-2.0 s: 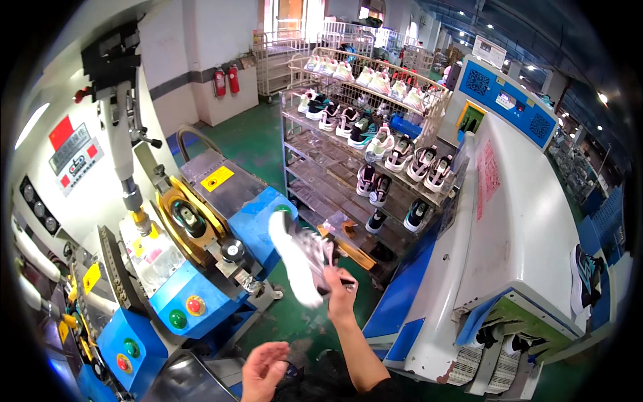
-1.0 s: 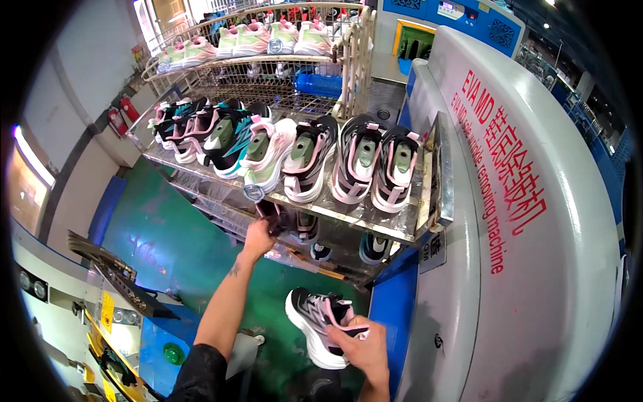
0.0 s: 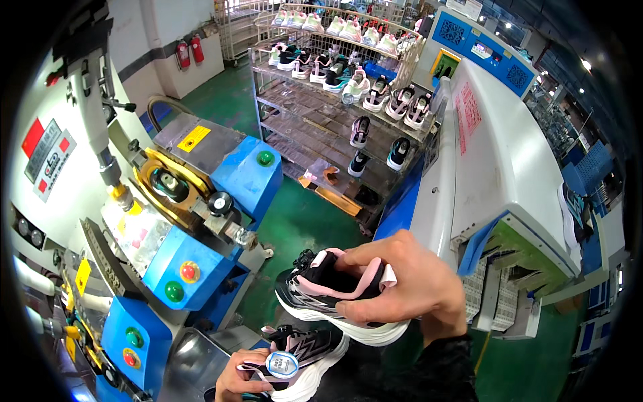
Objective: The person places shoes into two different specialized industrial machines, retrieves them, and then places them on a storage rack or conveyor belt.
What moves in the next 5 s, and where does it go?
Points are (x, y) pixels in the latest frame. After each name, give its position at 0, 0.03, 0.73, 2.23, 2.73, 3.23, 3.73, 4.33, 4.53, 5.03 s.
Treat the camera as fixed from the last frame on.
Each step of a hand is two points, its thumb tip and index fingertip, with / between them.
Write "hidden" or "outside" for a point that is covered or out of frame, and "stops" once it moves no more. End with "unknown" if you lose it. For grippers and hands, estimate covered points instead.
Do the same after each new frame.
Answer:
black and pink sneaker: (337, 296) (339, 302) (395, 331) (304, 361) (302, 330) (310, 197) (368, 140) (375, 135) (363, 135) (320, 117)
black and pink sneaker with round tag: (296, 362) (296, 364) (337, 381) outside (267, 390) (313, 297) (330, 170) (335, 130) (339, 123) (339, 123)
left hand: (268, 389)/(275, 369) (267, 391)/(274, 371) (276, 351)/(300, 356) (291, 366)/(304, 369) (242, 364)/(251, 357) (297, 296)/(300, 283) (308, 185)/(302, 179) (326, 131)/(327, 129) (330, 132)/(329, 131) (335, 199)/(332, 199)
right hand: (349, 300)/(357, 274) (351, 309)/(356, 277) (398, 345)/(393, 314) (350, 383)/(356, 363) (320, 337)/(338, 330) (317, 198)/(319, 203) (371, 155)/(378, 169) (387, 152)/(394, 157) (381, 150)/(386, 150) (318, 119)/(325, 121)

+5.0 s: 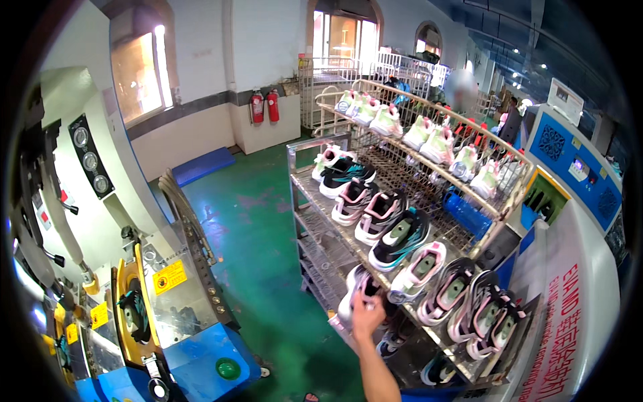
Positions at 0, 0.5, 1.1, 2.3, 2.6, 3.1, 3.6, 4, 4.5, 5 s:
right hand: (356, 295)/(365, 299) (308, 375)/(313, 372) unknown

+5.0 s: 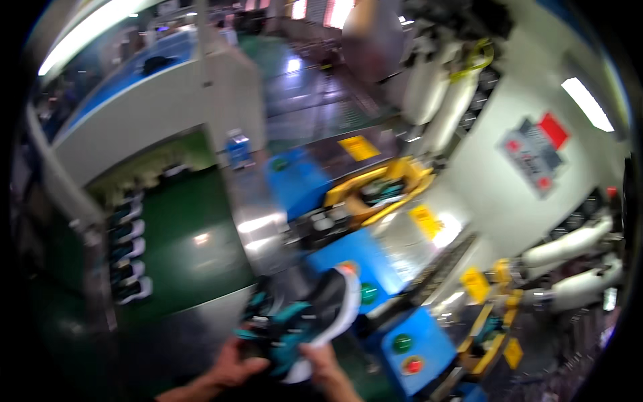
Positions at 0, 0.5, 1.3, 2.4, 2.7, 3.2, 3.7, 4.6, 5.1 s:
black and teal sneaker: (260, 305) (260, 305) outside hidden hidden hidden hidden hidden hidden
black and teal sneaker: (301, 327) (192, 351) outside hidden hidden hidden hidden hidden hidden
black and teal sneaker: (488, 331) (488, 331) hidden hidden hidden hidden hidden (482, 308) (475, 364)
black and teal sneaker: (133, 290) (133, 290) (133, 290) (133, 290) (133, 290) (125, 324) (123, 305) outside outside
left hand: (263, 359)/(259, 319) (174, 333)/(182, 329) outside outside (188, 364)/(192, 362) (140, 350)/(138, 349) (119, 311)/(120, 295) (482, 324)/(482, 288) (464, 367)/(463, 336)
right hand: (310, 340)/(305, 321) (257, 350)/(280, 337) outside outside (201, 398)/(209, 392) (140, 325)/(134, 305) (132, 326)/(147, 315) outside outside

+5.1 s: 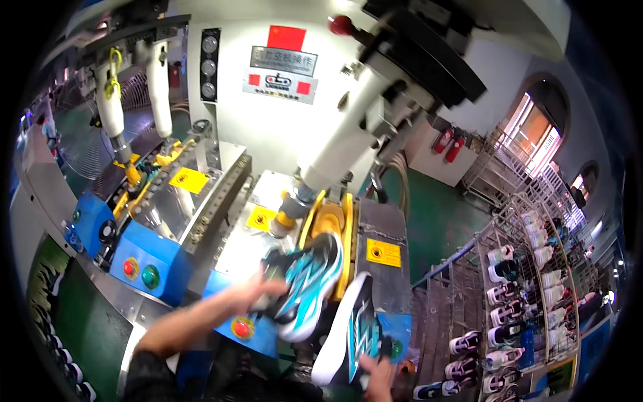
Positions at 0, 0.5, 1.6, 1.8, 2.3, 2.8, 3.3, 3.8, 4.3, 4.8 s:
black and teal sneaker: (306, 286) (163, 372) (155, 374) (147, 386) (115, 388) hidden hidden hidden hidden hidden
black and teal sneaker: (352, 334) (322, 249) (356, 274) (367, 281) (367, 281) (367, 281) hidden hidden hidden hidden
left hand: (284, 291)/(282, 271) (155, 395)/(161, 390) (154, 400)/(143, 382) outside/(123, 375) (95, 350)/(103, 359) unknown
right hand: (360, 355)/(363, 343) (325, 247)/(339, 244) (169, 388)/(169, 372) (172, 399)/(164, 392) outside/(133, 388) unknown

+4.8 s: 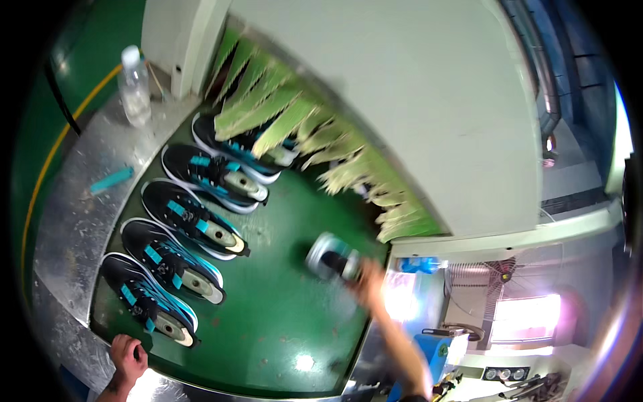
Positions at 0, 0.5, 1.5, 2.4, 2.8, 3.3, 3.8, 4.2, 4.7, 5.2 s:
black and teal sneaker: outside outside (441, 382) (309, 366) (299, 397) outside (120, 335) (111, 355) (91, 292) (91, 292)
black and teal sneaker: (337, 261) outside outside (439, 387) (447, 393) stops
black and teal sneaker: (150, 299) (150, 299) (150, 299) (150, 299) (150, 299) (150, 299) (150, 299) (125, 287) outside outside
left hand: (137, 349)/(135, 345) outside (435, 378)/(443, 368) outside/(318, 388) outside outside (141, 391)/(111, 372) (129, 395)/(105, 383) outside/(197, 394) outside
right hand: (349, 284)/(364, 265) outside outside (437, 379)/(444, 388) outside outside outside/(280, 400) (132, 312)/(137, 287) outside outside

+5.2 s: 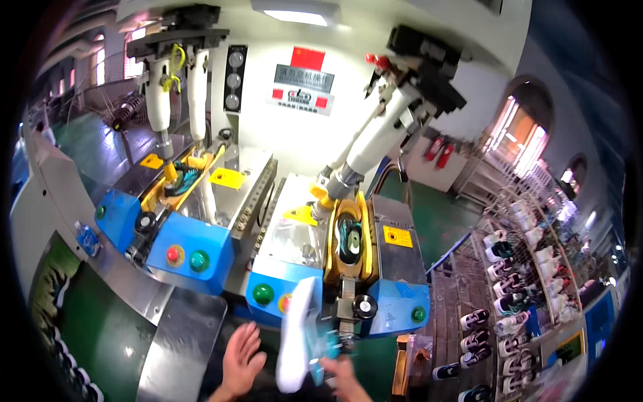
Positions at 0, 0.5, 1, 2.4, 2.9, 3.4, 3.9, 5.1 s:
black and teal sneaker: outside outside outside outside outside outside (216, 385) hidden
black and teal sneaker: (350, 240) (337, 240) (290, 309) (204, 372) (172, 393) (156, 390) outside hidden
black and teal sneaker: (306, 337) (388, 323) (363, 262) (331, 231) hidden hidden hidden hidden
left hand: (259, 353)/(240, 323) (345, 244)/(330, 224) (274, 335)/(263, 306) (193, 382)/(193, 377) outside unknown
right hand: (317, 363)/(320, 350) (396, 364)/(397, 359) (375, 256)/(368, 260) (219, 334)/(216, 314) (212, 383)/(205, 363) (160, 401)/(167, 387) outside outside

